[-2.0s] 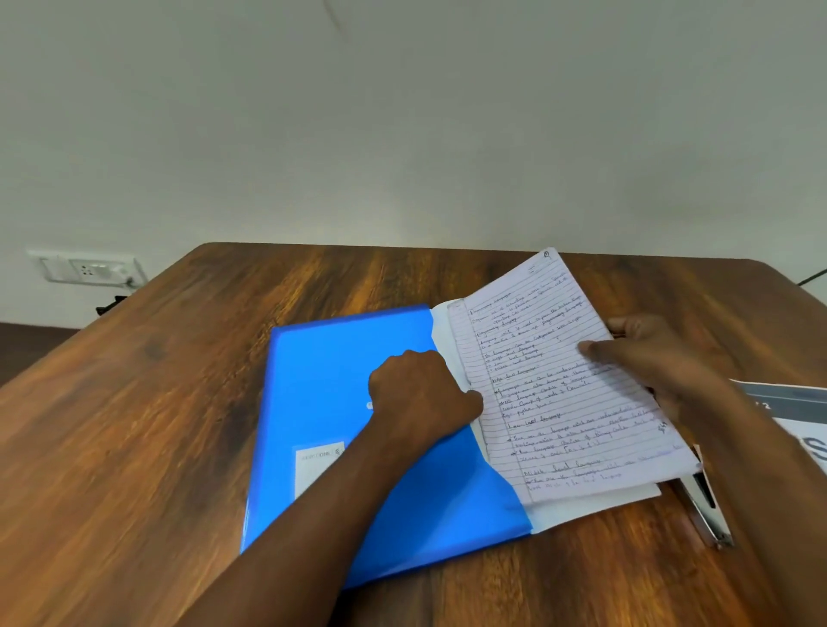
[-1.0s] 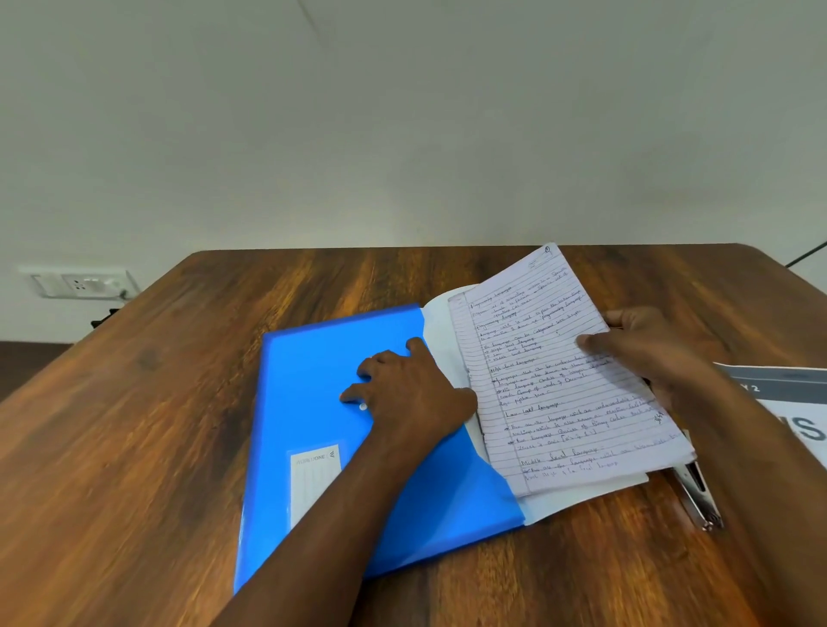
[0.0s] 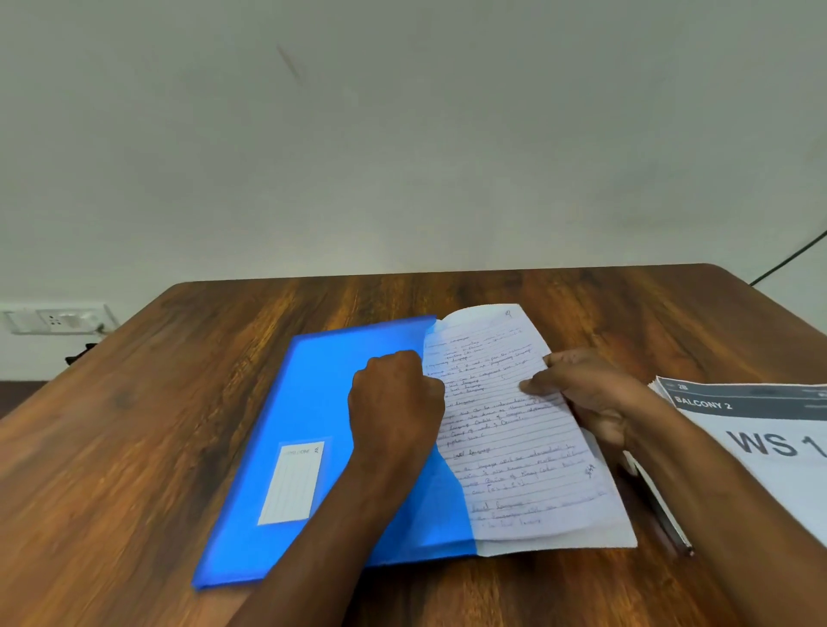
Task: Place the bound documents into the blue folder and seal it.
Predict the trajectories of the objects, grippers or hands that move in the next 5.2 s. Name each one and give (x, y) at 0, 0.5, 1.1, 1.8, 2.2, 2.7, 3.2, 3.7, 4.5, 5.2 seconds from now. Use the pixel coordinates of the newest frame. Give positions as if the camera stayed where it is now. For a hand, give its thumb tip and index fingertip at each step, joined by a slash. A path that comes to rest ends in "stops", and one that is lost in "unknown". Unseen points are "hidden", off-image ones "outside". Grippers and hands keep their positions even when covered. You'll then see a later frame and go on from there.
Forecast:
blue plastic folder with white flap: (364, 446) (391, 447) stops
handwritten lined paper document: (498, 424) (447, 431) (411, 434) (394, 426) (377, 428) (367, 426) stops
printed WS 14 document: (788, 465) (788, 465) (788, 465) (788, 465) (788, 465) (788, 465) (788, 465) outside outside outside
left hand: (412, 374)/(406, 394) (444, 389)/(435, 407) (450, 398)/(440, 412) (458, 396)/(446, 411) (459, 397)/(453, 411) (460, 397)/(451, 405) (544, 410)/(522, 394) (760, 479)/(695, 436) (728, 448)/(691, 421) (786, 452)/(725, 403)
right hand: (522, 393)/(519, 389) (478, 413)/(475, 407) (485, 418)/(485, 418) (472, 420)/(458, 413) (479, 417)/(449, 420) (479, 419)/(454, 415) (655, 411)/(659, 400) outside outside outside

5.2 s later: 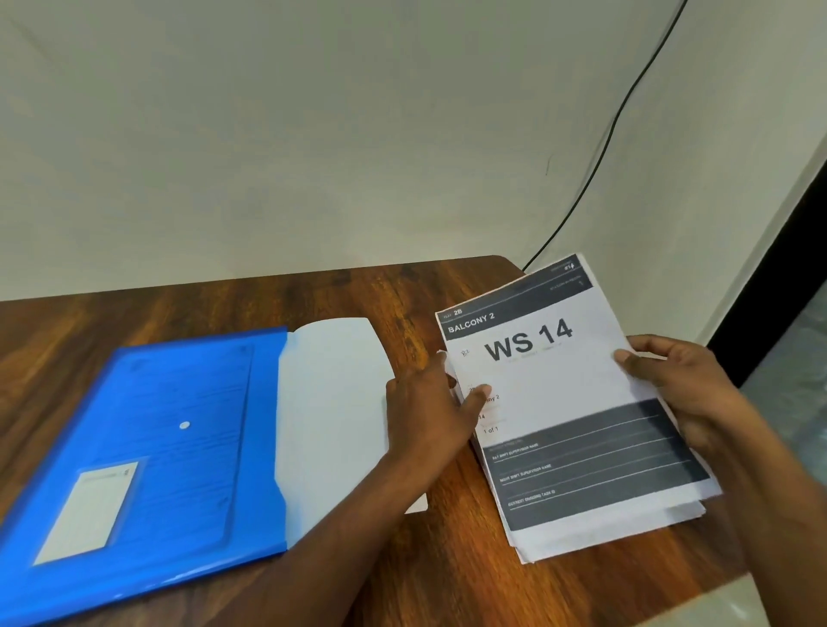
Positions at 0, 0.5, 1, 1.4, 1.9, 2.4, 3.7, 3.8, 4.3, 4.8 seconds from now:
printed WS 14 document: (562, 401) (537, 379) (433, 396) (380, 399) (382, 407) (369, 422) (337, 388) (322, 395) (276, 414) (216, 439)
left hand: (496, 385)/(467, 358) (476, 358)/(461, 339) (336, 359)/(351, 382) (284, 434)/(223, 409) (266, 423)/(242, 410) (244, 406)/(247, 396) (236, 395)/(250, 380) (238, 395)/(252, 384) (269, 428)/(271, 420) (265, 399)/(275, 388)
right hand: (610, 356)/(611, 345) (596, 354)/(582, 344) (472, 366)/(466, 353) (415, 358)/(411, 351) (418, 371)/(414, 366) (397, 375)/(394, 374) (383, 370)/(381, 370) (372, 374)/(369, 372) (332, 386)/(329, 374) (287, 409)/(279, 408)

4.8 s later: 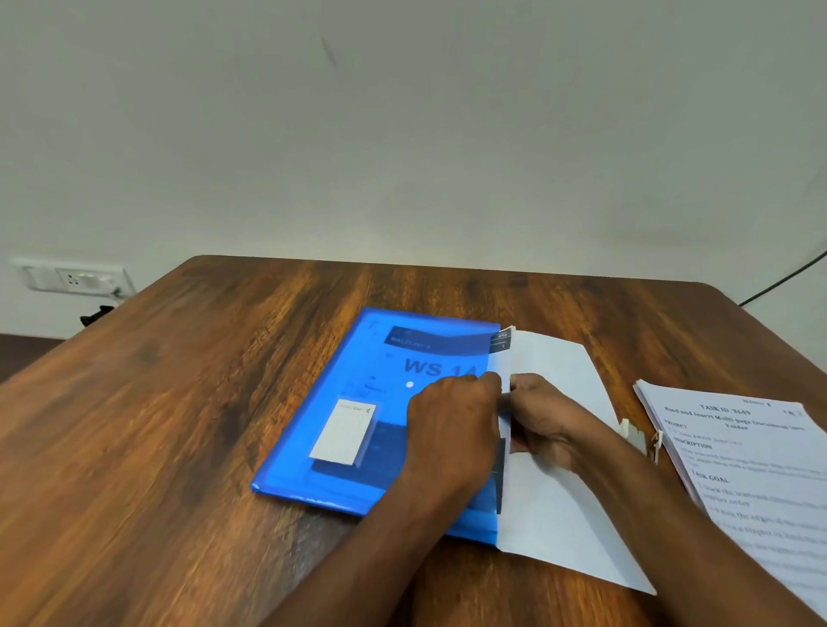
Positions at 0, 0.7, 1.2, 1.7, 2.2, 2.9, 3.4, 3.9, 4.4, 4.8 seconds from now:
printed WS 14 document: (424, 410) (395, 400) stops
printed task instruction document: (762, 485) (762, 485) (762, 485) (762, 485) (762, 485) outside outside (651, 448) (634, 461) (623, 467)
left hand: (490, 388)/(497, 380) (489, 391)/(494, 396) (493, 390)/(492, 395) (553, 411)/(533, 362) outside/(770, 435) outside/(778, 457) (732, 476)/(740, 419) (533, 410)/(512, 384) (489, 422)/(475, 422) (480, 424)/(475, 434)
right hand: (489, 400)/(478, 397) (487, 409)/(482, 407) (492, 407)/(493, 417) (631, 394)/(641, 393) (817, 496)/outside outside outside (678, 426)/(662, 415) (673, 440)/(655, 429) (664, 441)/(638, 427)

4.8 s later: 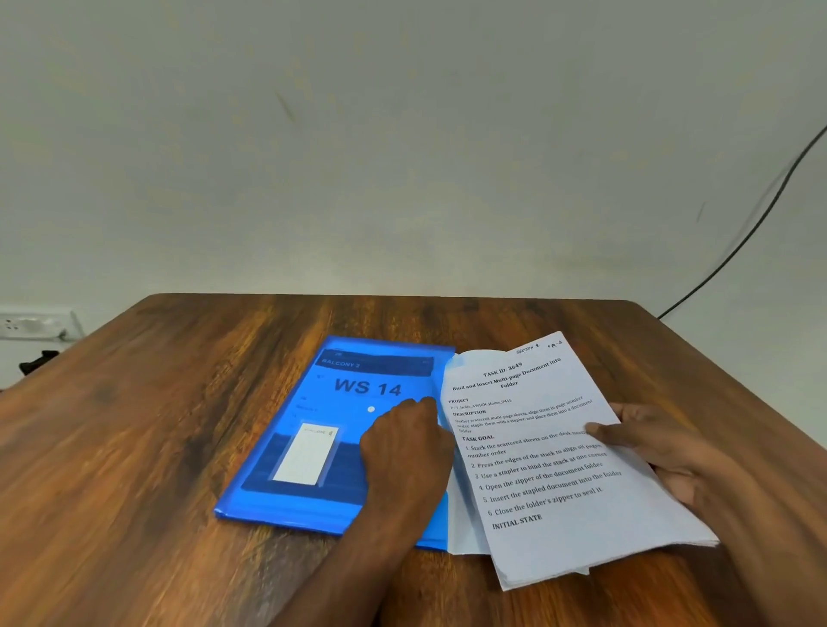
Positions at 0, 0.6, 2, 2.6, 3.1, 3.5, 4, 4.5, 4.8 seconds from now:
blue plastic folder with white flap: (377, 437) (378, 440) (380, 443) (379, 446) (378, 448) (379, 448) (385, 458) (365, 434) (364, 435)
printed task instruction document: (549, 455) (502, 431) (375, 424) (354, 420) (353, 423) (353, 423) (358, 435) (336, 424) (335, 427)
left hand: (433, 434)/(428, 442) (438, 436)/(432, 441) (450, 440)/(439, 453) (444, 429)/(439, 447) (439, 415)/(411, 404) (380, 423)/(322, 402) (319, 445)/(260, 444) (298, 462)/(257, 431) (324, 483)/(308, 499)
right hand: (589, 435)/(569, 426) (534, 412)/(523, 407) (447, 419)/(450, 415) (443, 432)/(436, 415) (479, 443)/(489, 423) (544, 459)/(544, 442) (493, 468)/(555, 423) (424, 481)/(461, 449) (430, 460)/(463, 438)

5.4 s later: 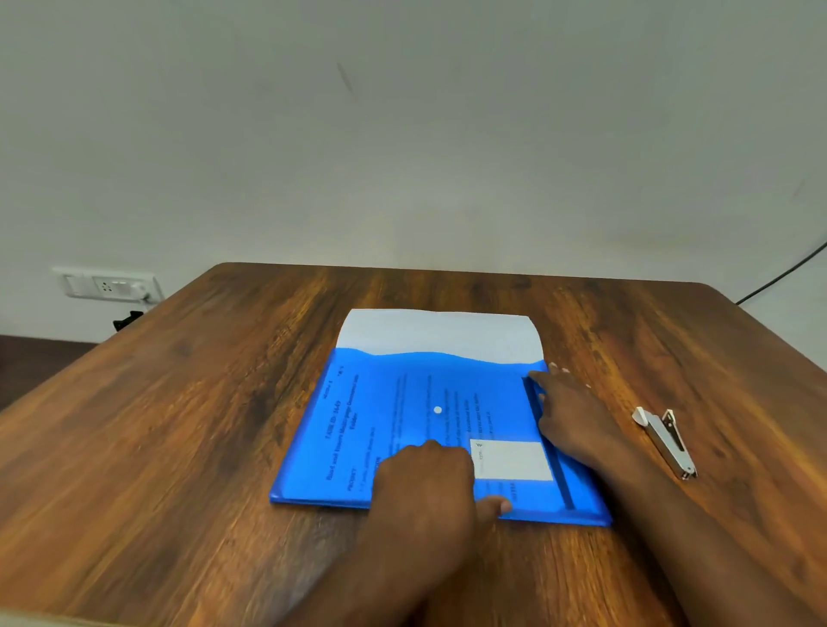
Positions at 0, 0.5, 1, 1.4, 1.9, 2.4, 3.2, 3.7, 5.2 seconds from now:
printed task instruction document: (424, 427) (431, 438) (432, 457) stops
left hand: (508, 490)/(458, 476) (383, 365)/(340, 361) (344, 353)/(338, 336) (335, 356)/(342, 349) (328, 363)/(338, 363) (401, 402)/(398, 375) (424, 394)/(429, 401) (420, 400)/(427, 406) (418, 420)/(435, 418)
right hand: (546, 407)/(534, 369) (528, 380)/(535, 351) (531, 360)/(541, 333) (536, 355)/(536, 344) (551, 370)/(537, 362) (472, 411)/(470, 385) (448, 403)/(441, 402) (447, 410)/(439, 405) (442, 436)/(437, 422)

